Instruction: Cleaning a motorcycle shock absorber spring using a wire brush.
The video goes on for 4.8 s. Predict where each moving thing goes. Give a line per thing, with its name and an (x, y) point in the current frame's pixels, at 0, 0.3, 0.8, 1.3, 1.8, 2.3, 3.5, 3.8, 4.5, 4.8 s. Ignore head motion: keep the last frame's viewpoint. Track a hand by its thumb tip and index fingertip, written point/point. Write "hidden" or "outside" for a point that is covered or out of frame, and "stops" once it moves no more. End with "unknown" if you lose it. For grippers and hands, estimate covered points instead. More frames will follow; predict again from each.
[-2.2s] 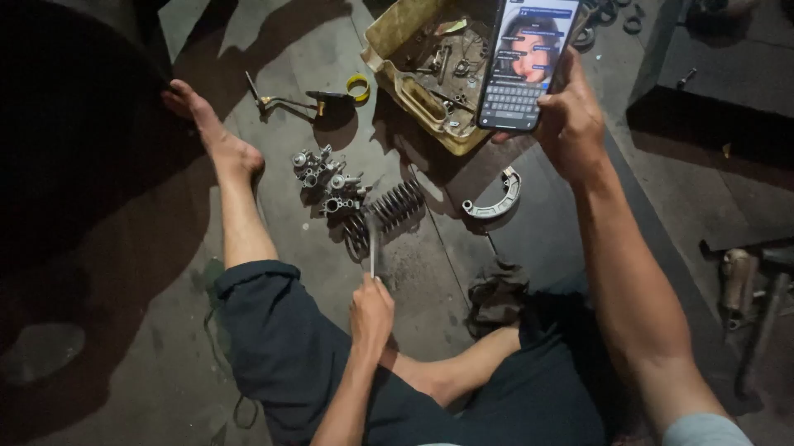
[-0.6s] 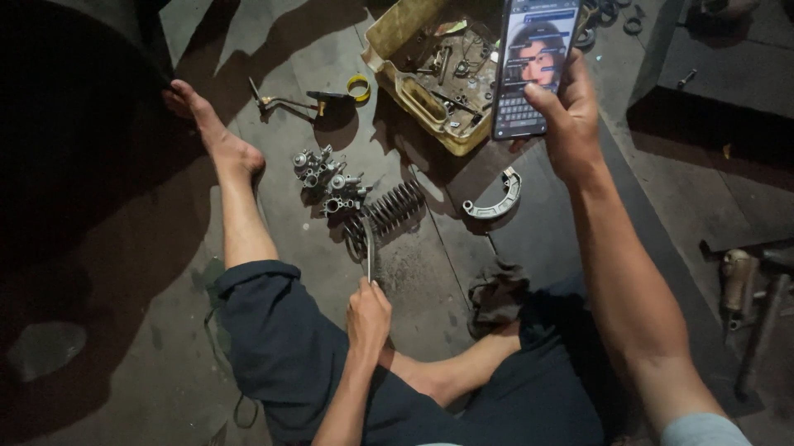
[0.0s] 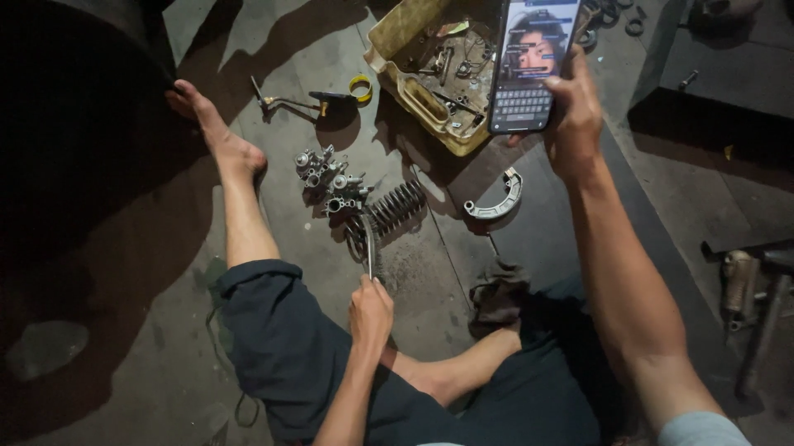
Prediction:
smartphone: (533, 59) (537, 62) (530, 60) (541, 61) (531, 56) (529, 61) (545, 61) (549, 58) (555, 62) (557, 74)
right hand: (547, 84)/(547, 33) (512, 108)/(549, 44) (534, 104)/(542, 39) (507, 107)/(550, 43) (544, 103)/(546, 36) (545, 93)/(541, 39) (566, 74)/(546, 36) (577, 69)/(553, 30) (602, 63)/(544, 41) (614, 45)/(553, 42)

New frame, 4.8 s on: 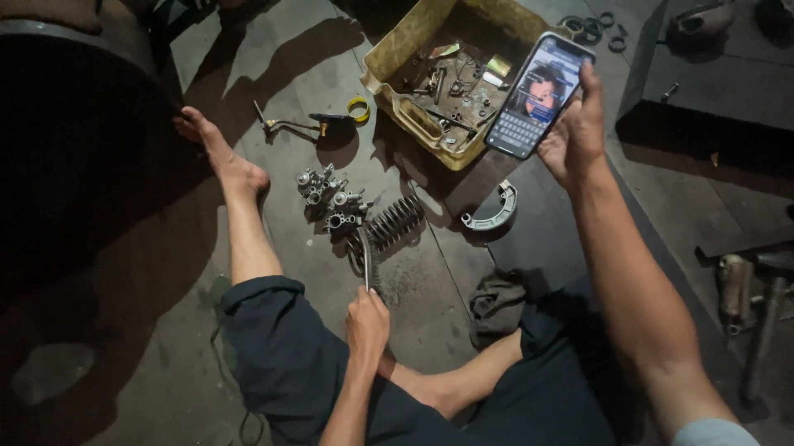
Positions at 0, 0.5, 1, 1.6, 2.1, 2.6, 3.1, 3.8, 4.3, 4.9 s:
smartphone: (540, 95) (551, 112) (552, 115) (570, 144) (570, 166) (582, 161) (584, 160) (594, 156) stops
wire brush: (367, 261) (368, 261) (366, 261) (364, 263) (359, 262) (363, 263) (379, 258) (461, 241) (447, 258) (416, 253)
black coil spring: (386, 228) (386, 228) (386, 228) (386, 228) (386, 228) (386, 228) (386, 228) (386, 228) (395, 247) (413, 247)
left hand: (372, 294)/(373, 302) (374, 294)/(371, 301) (372, 294)/(371, 302) (368, 295)/(367, 302) (366, 297)/(366, 299) (366, 293)/(365, 295) (386, 284)/(381, 284) (172, 168)/(174, 163) (321, 215)/(303, 198) (395, 274)/(378, 256)
right hand: (590, 68)/(536, 66) (579, 77)/(547, 78) (583, 78)/(550, 82) (608, 106)/(573, 111) (548, 162)/(570, 163) (559, 172)/(597, 158) (562, 181)/(607, 152) (462, 258)/(461, 261) (457, 284)/(458, 264) (435, 294)/(422, 255)

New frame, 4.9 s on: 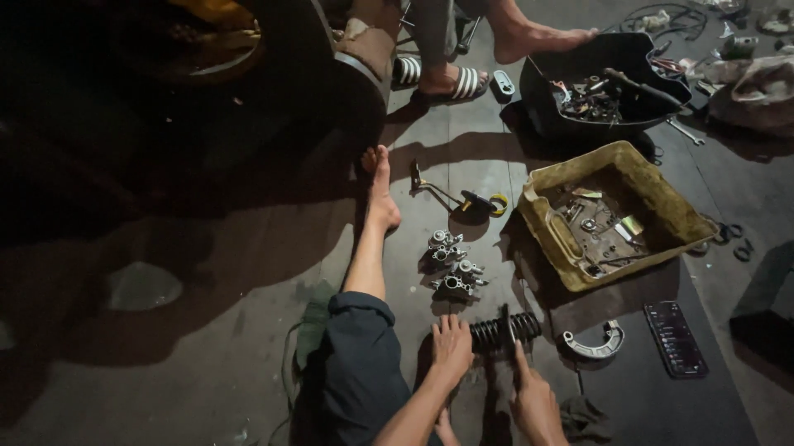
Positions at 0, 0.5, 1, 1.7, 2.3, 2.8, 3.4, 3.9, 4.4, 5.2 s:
wire brush: (514, 339) (510, 329) (517, 328) (514, 305) (513, 313) (514, 314) (508, 304) (517, 321) (519, 326) (527, 333)
dirty grey rag: (581, 419) (581, 419) (581, 419) (581, 419) (581, 419) (581, 419) (549, 421) (526, 422) (500, 387) (509, 380)
left hand: (469, 350)/(461, 327) (468, 342)/(469, 327) (476, 352)/(469, 320) (470, 348)/(464, 318) (470, 349)/(464, 320) (472, 350)/(464, 317) (595, 433)/(595, 423) (526, 440)/(531, 438) (494, 399)/(497, 393) (484, 360)/(476, 333)
right hand: (519, 386)/(519, 343) (520, 376)/(518, 335) (529, 379)/(521, 332) (524, 351)/(517, 311) (523, 368)/(517, 323) (525, 364)/(518, 320) (524, 340)/(516, 317) (533, 356)/(523, 322) (533, 367)/(526, 328) (528, 375)/(530, 340)

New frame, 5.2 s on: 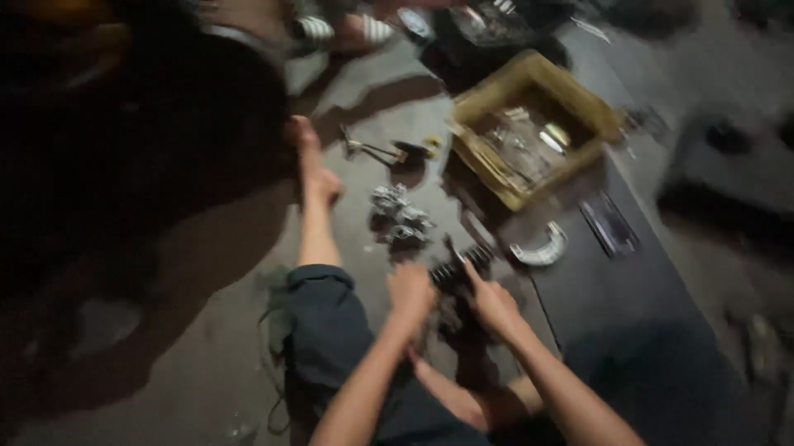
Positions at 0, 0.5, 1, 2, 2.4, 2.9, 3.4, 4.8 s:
wire brush: (463, 260) (461, 248) (453, 245) (458, 254) (461, 267) (442, 237) (459, 248) (438, 242)
left hand: (434, 296)/(422, 275) (440, 289)/(423, 268) (436, 287)/(420, 270) (432, 287)/(418, 265) (432, 287)/(417, 263) (431, 289)/(418, 265) (429, 289)/(414, 266) (432, 287)/(417, 259)
right hand: (471, 297)/(467, 265) (477, 288)/(468, 255) (476, 284)/(459, 251) (479, 297)/(465, 261) (483, 311)/(466, 270) (460, 275)/(448, 246) (473, 286)/(463, 253) (455, 283)/(444, 246)

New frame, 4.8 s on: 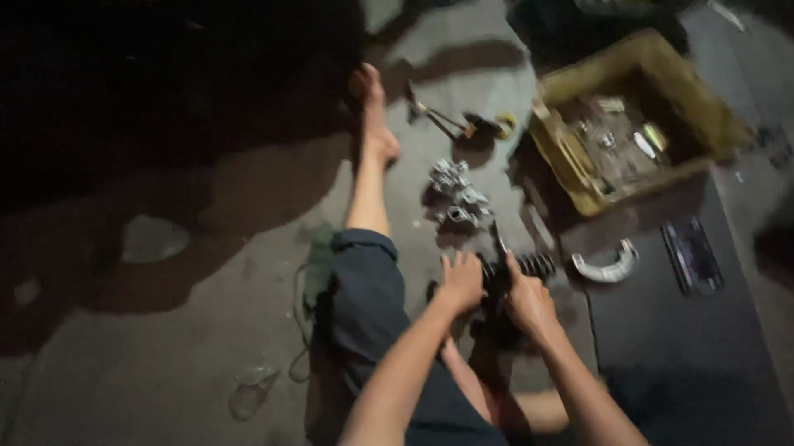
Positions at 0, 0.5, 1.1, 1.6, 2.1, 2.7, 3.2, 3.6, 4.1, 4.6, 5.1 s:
wire brush: (505, 250) (510, 283) (516, 284) (512, 282) (505, 253) (504, 252) (503, 257) (512, 282) (508, 277) (506, 271) (514, 258)
left hand: (483, 294)/(473, 260) (486, 288)/(478, 262) (488, 283)/(480, 258) (486, 284)/(478, 259) (486, 281)/(480, 257) (481, 279)/(479, 259) (481, 285)/(480, 262) (482, 277)/(477, 255) (482, 281)/(475, 255) (482, 292)/(477, 261) (481, 288)/(476, 256)
right hand: (512, 298)/(510, 257) (512, 330)/(516, 287) (522, 331)/(522, 288) (503, 320)/(515, 275) (510, 298)/(512, 256) (507, 294)/(510, 255) (505, 296)/(509, 257) (522, 327)/(518, 283) (510, 323)/(514, 279) (521, 311)/(512, 274) (527, 309)/(515, 268)

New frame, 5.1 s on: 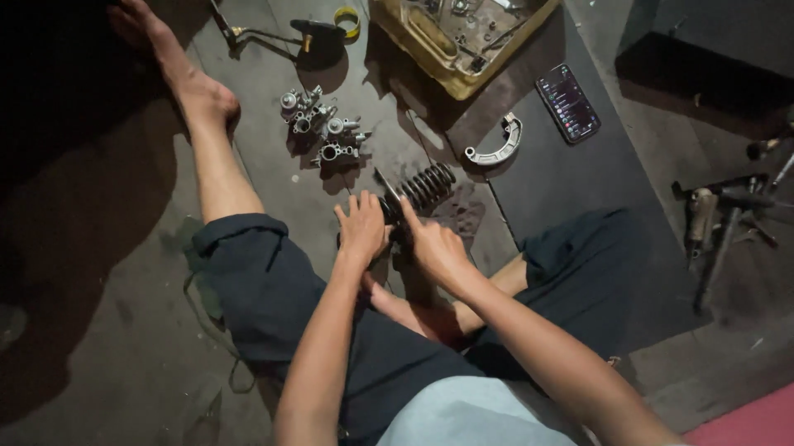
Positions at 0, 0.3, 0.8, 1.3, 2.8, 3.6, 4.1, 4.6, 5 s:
wire brush: (398, 196) (406, 215) (422, 239) (437, 183) (402, 174) (455, 209) (474, 208) (489, 207) (488, 219)
black coil spring: (403, 201) (402, 207) (403, 205) (400, 208) (394, 196) (412, 214) (417, 216) (409, 227) (397, 236)
left hand: (388, 230)/(370, 201) (389, 232)/(372, 204) (391, 232)/(371, 203) (392, 236)/(372, 207) (387, 231)/(367, 206) (398, 234)/(386, 212) (413, 240)/(386, 224) (407, 248)/(391, 220) (396, 243)/(387, 248)
right hand: (428, 241)/(404, 204) (436, 253)/(411, 215) (450, 280)/(429, 240) (448, 235)/(440, 193) (429, 220)/(411, 182) (469, 240)/(464, 221) unknown

